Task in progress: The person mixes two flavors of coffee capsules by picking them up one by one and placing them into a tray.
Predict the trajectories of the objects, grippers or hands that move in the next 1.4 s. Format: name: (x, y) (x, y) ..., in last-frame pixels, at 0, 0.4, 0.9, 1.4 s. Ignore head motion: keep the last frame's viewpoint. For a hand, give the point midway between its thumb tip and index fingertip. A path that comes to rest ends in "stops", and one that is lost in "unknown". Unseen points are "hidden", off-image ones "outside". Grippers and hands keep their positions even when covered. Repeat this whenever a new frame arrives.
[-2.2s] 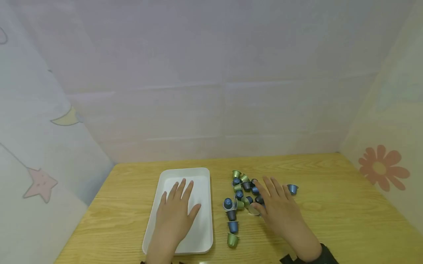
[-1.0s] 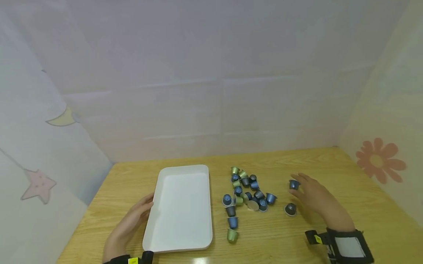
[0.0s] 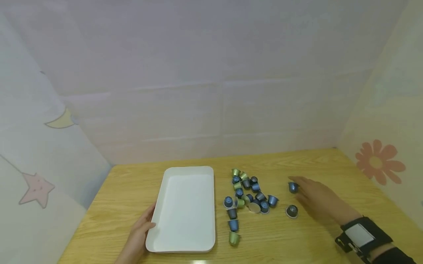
white rectangular tray: (184, 208) (187, 207) (190, 201) (195, 194)
blue coffee capsule: (293, 188) (294, 185) (285, 174) (277, 159)
left hand: (160, 214) (162, 211) (164, 207) (169, 200)
right hand: (298, 188) (296, 187) (287, 176) (278, 161)

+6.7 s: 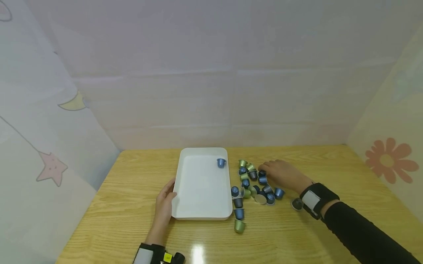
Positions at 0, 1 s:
dark gray coffee capsule: (262, 173) (259, 163)
right hand: (268, 174) (264, 164)

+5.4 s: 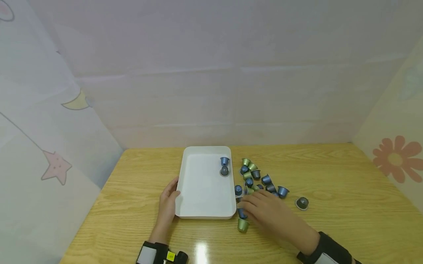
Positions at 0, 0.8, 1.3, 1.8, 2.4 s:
right hand: (246, 212) (245, 230) (244, 234) (244, 235) (243, 223)

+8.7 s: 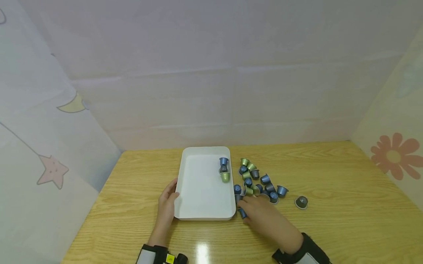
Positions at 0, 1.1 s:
blue coffee capsule: (243, 213) (245, 201)
right hand: (245, 216) (247, 204)

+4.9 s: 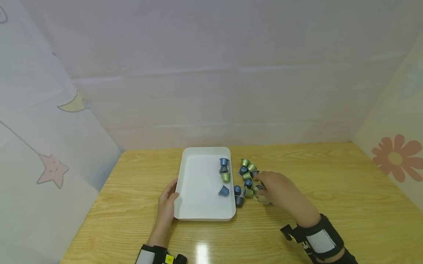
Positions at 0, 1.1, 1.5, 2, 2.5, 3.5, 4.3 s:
blue coffee capsule: (282, 192) (282, 192) (282, 192) (281, 191) (281, 191) (277, 187) (246, 191)
right hand: (261, 188) (282, 187) (285, 191) (284, 193) (283, 192) (278, 189) (247, 193)

